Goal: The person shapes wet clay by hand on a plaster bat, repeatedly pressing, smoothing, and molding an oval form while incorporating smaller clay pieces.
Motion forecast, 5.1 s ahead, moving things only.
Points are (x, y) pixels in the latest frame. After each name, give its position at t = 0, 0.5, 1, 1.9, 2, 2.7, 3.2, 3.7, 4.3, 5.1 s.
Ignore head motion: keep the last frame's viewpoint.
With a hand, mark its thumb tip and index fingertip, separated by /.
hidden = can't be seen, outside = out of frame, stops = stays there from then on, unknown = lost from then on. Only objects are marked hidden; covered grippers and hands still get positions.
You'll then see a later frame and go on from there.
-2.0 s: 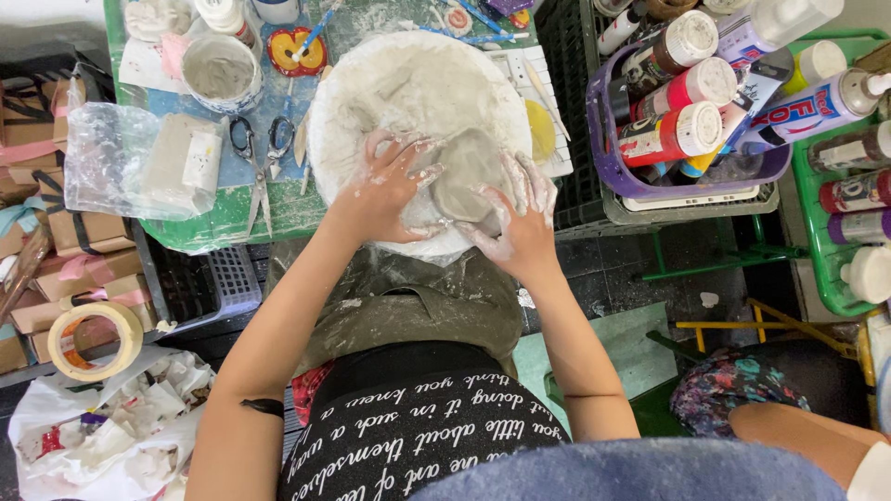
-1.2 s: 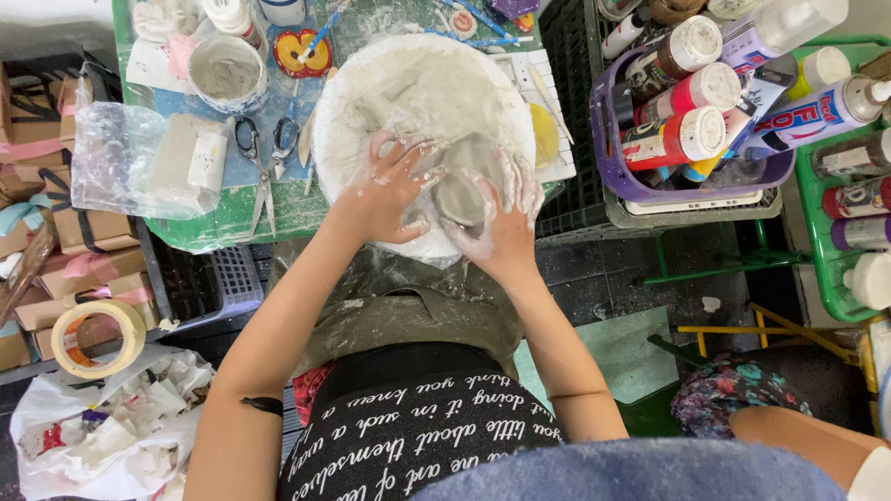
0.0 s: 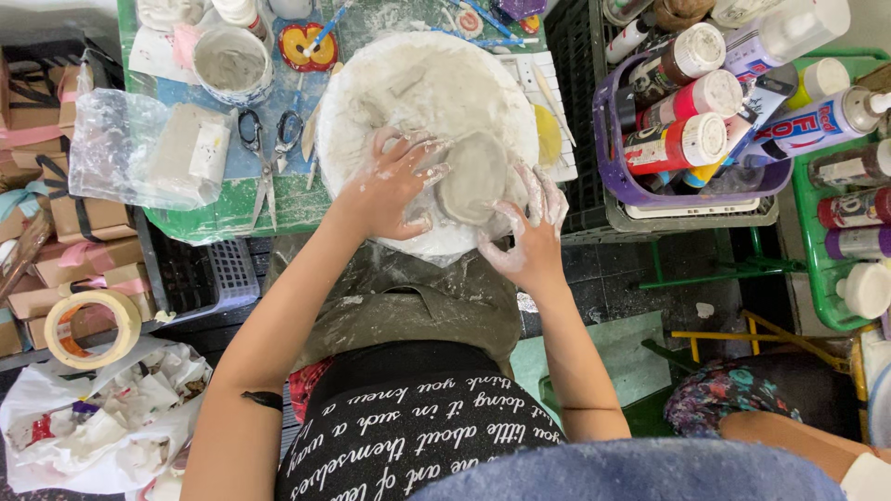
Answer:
oval clay dish: (473, 178) (473, 177) (474, 181) (470, 175) (468, 181) (462, 185) (460, 184) (453, 186) stops
left hand: (426, 227)/(443, 167) (428, 225)/(444, 166) (425, 224)/(441, 155) (418, 191)/(427, 130) (418, 188)/(428, 127) (393, 152)/(395, 97) (434, 244)/(445, 184) (414, 244)/(415, 161) (416, 253)/(420, 151) (414, 255)/(421, 147)
right hand: (476, 235)/(489, 206) (478, 230)/(490, 197) (472, 234)/(492, 205) (466, 235)/(487, 195) (463, 235)/(484, 186) (507, 222)/(521, 212) (478, 232)/(492, 210) (488, 208)/(501, 186) (432, 237)/(452, 193) (423, 239)/(451, 186)

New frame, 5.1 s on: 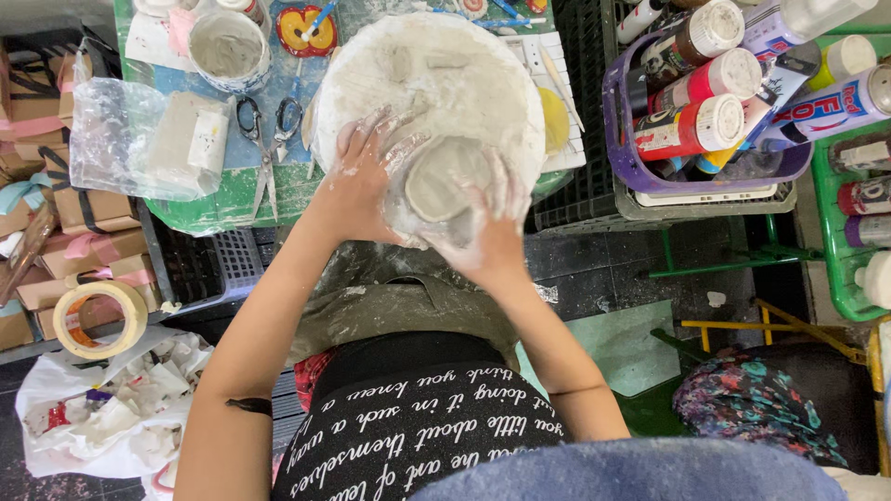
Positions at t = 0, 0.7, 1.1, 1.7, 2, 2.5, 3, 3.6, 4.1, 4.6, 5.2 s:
small clay lump: (418, 103) (418, 103) (418, 103) (418, 103) (418, 103) (418, 103) (424, 93) (447, 89) (459, 85) (458, 94) (458, 94)
left hand: (414, 247)/(420, 136) (412, 252)/(404, 151) (414, 252)/(410, 143) (417, 250)/(410, 140) (415, 250)/(407, 137) (409, 189)/(393, 106) (375, 140)/(374, 86) (404, 121)/(385, 103) (399, 122)/(373, 85) (459, 210)/(448, 187) (433, 221)/(421, 171)
right hand: (423, 231)/(451, 176) (454, 212)/(495, 152) (483, 202)/(520, 158) (471, 211)/(470, 192) (487, 199)/(470, 186) (473, 193)/(471, 165) (427, 101)/(428, 87) (439, 105)/(436, 81) (465, 99)/(463, 80) (479, 136)/(477, 111) (470, 163)/(466, 136)

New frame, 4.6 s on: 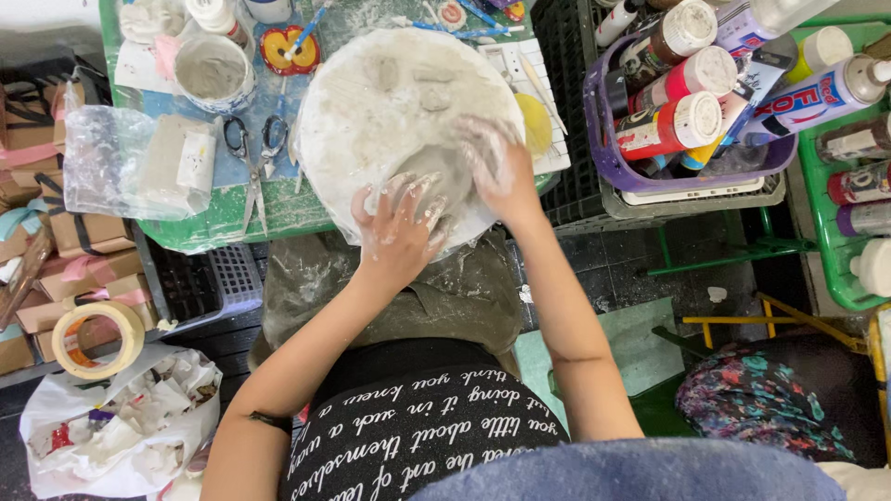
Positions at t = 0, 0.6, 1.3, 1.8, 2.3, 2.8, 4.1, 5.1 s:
oval clay dish: (430, 181) (419, 183) (415, 185) (414, 186) (409, 186) (410, 187) (405, 187) (385, 171)
left hand: (447, 222)/(435, 199) (424, 232)/(409, 185) (404, 239)/(408, 185) (410, 245)/(403, 177) (395, 248)/(394, 175) (406, 235)/(387, 167) (399, 238)/(371, 150) (411, 227)/(394, 187)
right hand: (464, 148)/(461, 124) (455, 175)/(450, 149) (425, 221)/(437, 163) (417, 236)/(428, 172) (431, 216)/(451, 162) (447, 217)/(451, 163) (458, 198)/(474, 152) (450, 180)/(449, 174)

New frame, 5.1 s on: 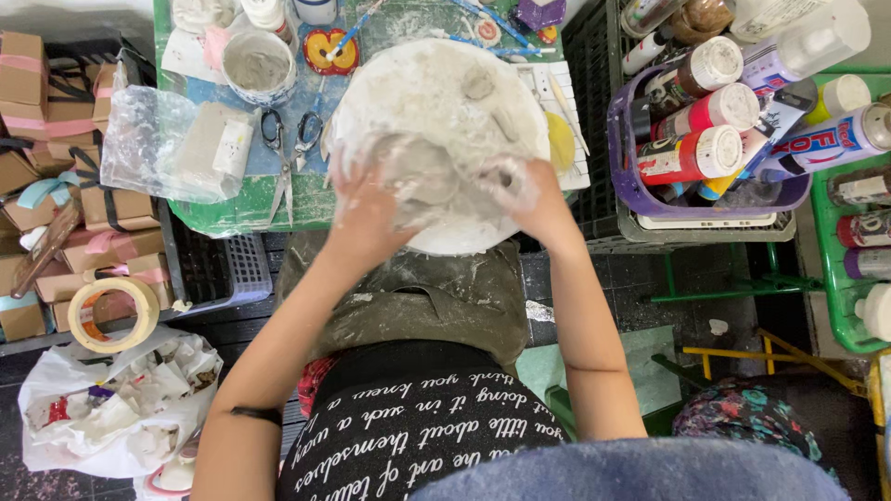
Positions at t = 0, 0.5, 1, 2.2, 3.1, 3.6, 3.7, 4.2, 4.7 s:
left hand: (436, 224)/(424, 184) (391, 202)/(389, 184) (408, 226)/(401, 216) (406, 227)/(407, 191) (404, 231)/(400, 218) (400, 227)/(396, 214) (399, 224)/(398, 210) (410, 209)/(388, 171) (400, 209)/(382, 171)
right hand: (477, 182)/(477, 177) (496, 183)/(503, 173) (479, 167)/(499, 151) (423, 217)/(440, 183) (422, 225)/(423, 213) (423, 228)/(425, 215) (423, 224)/(427, 212) (424, 217)/(433, 206) (429, 206)/(448, 177)

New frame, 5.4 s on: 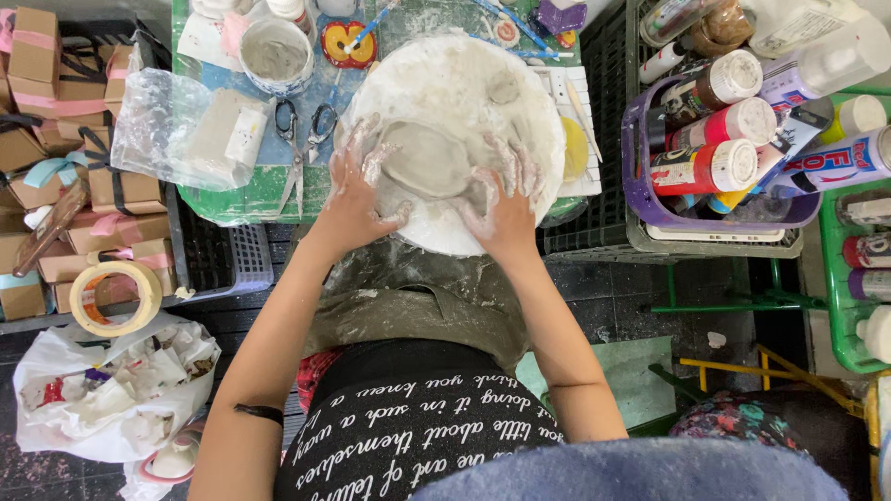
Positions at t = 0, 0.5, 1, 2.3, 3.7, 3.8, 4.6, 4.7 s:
left hand: (409, 221)/(379, 161) (415, 223)/(402, 151) (409, 222)/(396, 144) (406, 219)/(398, 140) (405, 216)/(392, 144) (405, 218)/(393, 143) (405, 216)/(393, 151) (406, 220)/(393, 156)
right hand: (453, 202)/(473, 174) (433, 209)/(444, 190) (459, 214)/(454, 185) (440, 218)/(439, 184) (468, 200)/(483, 182) (440, 212)/(455, 176) (419, 204)/(435, 164) (429, 209)/(442, 171)

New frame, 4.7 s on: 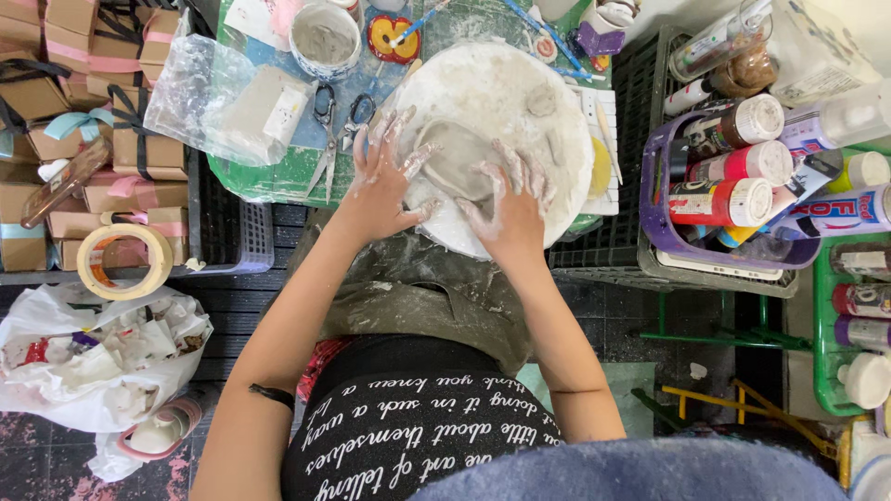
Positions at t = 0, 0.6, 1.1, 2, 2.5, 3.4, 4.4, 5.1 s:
oval clay dish: (458, 159) (455, 156) (461, 155) (460, 153) (458, 153) (458, 156) (461, 131) (462, 119)
left hand: (435, 211)/(432, 147) (435, 212)/(429, 140) (435, 209)/(430, 141) (431, 207)/(431, 136) (431, 203)/(432, 136) (429, 208)/(430, 139) (444, 191)/(441, 149) (426, 168)/(445, 137)
right hand: (461, 203)/(479, 168) (435, 187)/(454, 159) (476, 205)/(468, 183) (467, 204)/(488, 165) (457, 201)/(476, 156) (486, 207)/(494, 191) (556, 173)/(561, 159) (548, 180)/(557, 169)

